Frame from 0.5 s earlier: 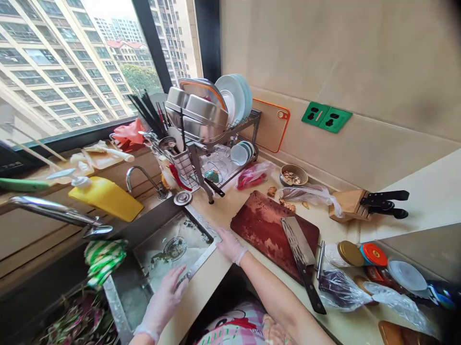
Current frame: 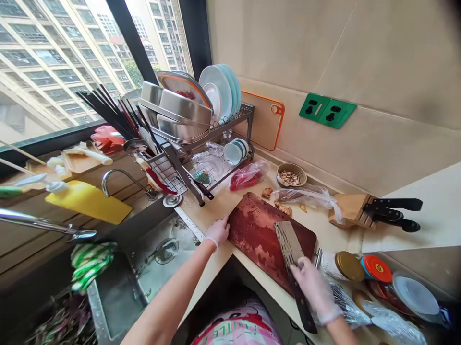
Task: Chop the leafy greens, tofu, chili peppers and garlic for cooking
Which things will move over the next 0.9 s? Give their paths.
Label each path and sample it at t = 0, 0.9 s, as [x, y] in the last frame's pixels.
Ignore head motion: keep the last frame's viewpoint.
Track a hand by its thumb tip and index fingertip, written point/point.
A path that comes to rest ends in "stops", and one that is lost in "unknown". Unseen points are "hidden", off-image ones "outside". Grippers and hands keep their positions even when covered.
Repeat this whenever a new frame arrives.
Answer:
steel cleaver with black handle: [293, 261] [297, 297]
left hand: [228, 224]/[229, 216] [194, 268]/[198, 257]
right hand: [295, 264]/[298, 262] [298, 318]/[299, 331]

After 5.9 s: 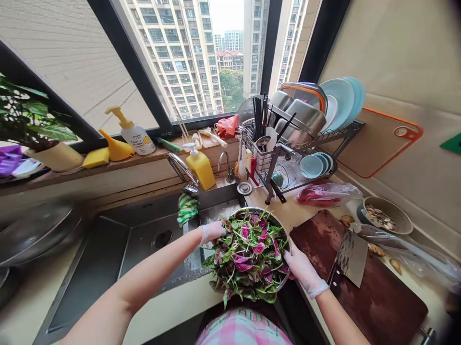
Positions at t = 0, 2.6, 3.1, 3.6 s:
reddish-brown cutting board: [354, 280] [354, 280] [370, 284] [363, 281]
stainless steel colander bowl: [254, 254] [258, 252] [273, 232] hidden
pile of green and purple leafy greens: [247, 257] [251, 249] [267, 232] hidden
right hand: [281, 248]/[281, 235] [293, 267]/[291, 265] [316, 231]/[312, 224] [309, 230]/[307, 225]

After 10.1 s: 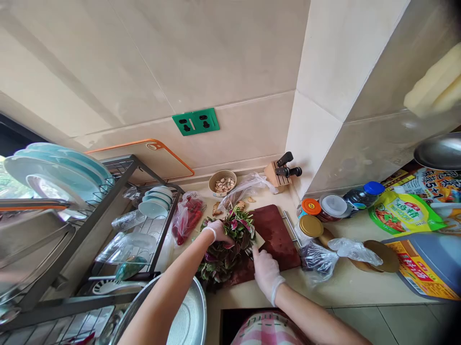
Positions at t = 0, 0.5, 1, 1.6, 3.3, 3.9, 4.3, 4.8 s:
steel cleaver with black handle: [258, 243] [292, 257] [297, 262] [279, 252] [261, 239] [266, 237] [261, 245] [255, 238]
right hand: [263, 259]/[255, 250] [324, 282]/[303, 260] [312, 294]/[308, 277] [293, 284]/[287, 266] [270, 261]/[268, 253] [281, 270]/[279, 258] [279, 276]/[275, 263] [267, 260]/[267, 256]

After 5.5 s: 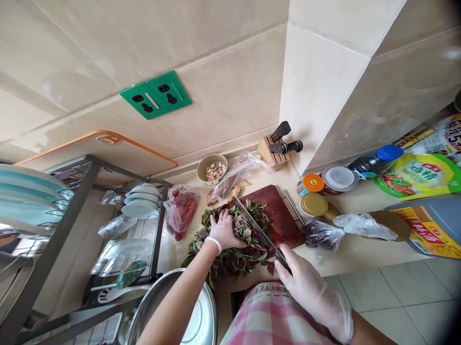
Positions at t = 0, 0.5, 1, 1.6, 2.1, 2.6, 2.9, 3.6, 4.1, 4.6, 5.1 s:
steel cleaver with black handle: [259, 232] [251, 232] [249, 228] [259, 223] [254, 235] [244, 226] [247, 225] [263, 219] [261, 228] stops
pile of green and purple leafy greens: [229, 241] [228, 241] [227, 241] [230, 241] [235, 240] [233, 237] [233, 239] [233, 239] [237, 240] [241, 240] [241, 241]
left hand: [245, 247]/[233, 218] [246, 247]/[236, 221] [244, 253]/[231, 215] [241, 249]/[229, 219] [246, 246]/[232, 219] [244, 243]/[233, 222] [246, 246]/[233, 220] [255, 263]/[256, 264] [249, 248]/[253, 254] [226, 257]/[229, 263] [236, 253]/[222, 212]
right hand: [278, 260]/[274, 246] [269, 256]/[267, 255] [262, 250]/[261, 246] [275, 246]/[274, 242] [274, 263]/[271, 253] [261, 249]/[260, 244] [261, 246]/[261, 241] [280, 246]/[278, 240] [283, 250]/[280, 245] stops

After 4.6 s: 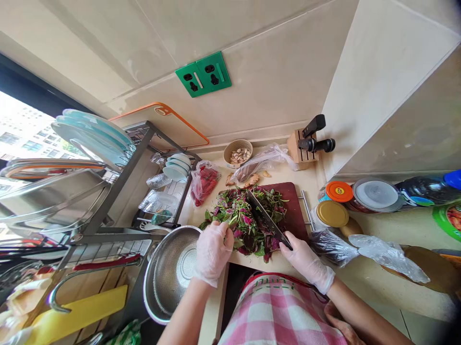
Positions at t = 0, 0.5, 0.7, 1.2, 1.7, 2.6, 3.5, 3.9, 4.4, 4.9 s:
steel cleaver with black handle: [268, 218] [268, 218] [264, 220] [248, 225] [244, 216] [267, 208] [286, 223] [296, 222] [291, 217] [193, 263]
pile of green and purple leafy greens: [245, 220] [245, 222] [246, 223] [244, 222] [242, 220] [241, 224] [240, 220] [235, 219] stops
handful of chopped leafy greens: hidden hidden hidden hidden hidden hidden [268, 213] [275, 208] [262, 193] [162, 262]
left hand: [228, 229]/[229, 235] [238, 230]/[235, 193] [237, 228]/[236, 198] [244, 232]/[234, 207] [245, 228]/[234, 210] [238, 230]/[228, 193] [283, 207]/[269, 187] [291, 202]/[280, 184] [275, 195]/[260, 173] [165, 248]/[146, 240]
right hand: [282, 242]/[280, 239] [280, 243]/[279, 239] [277, 251]/[276, 243] [262, 254]/[262, 249] [253, 242]/[255, 241] [270, 230]/[274, 234] [283, 232]/[287, 238] [290, 233]/[297, 243] [283, 237]/[296, 244] [188, 279]/[197, 273]

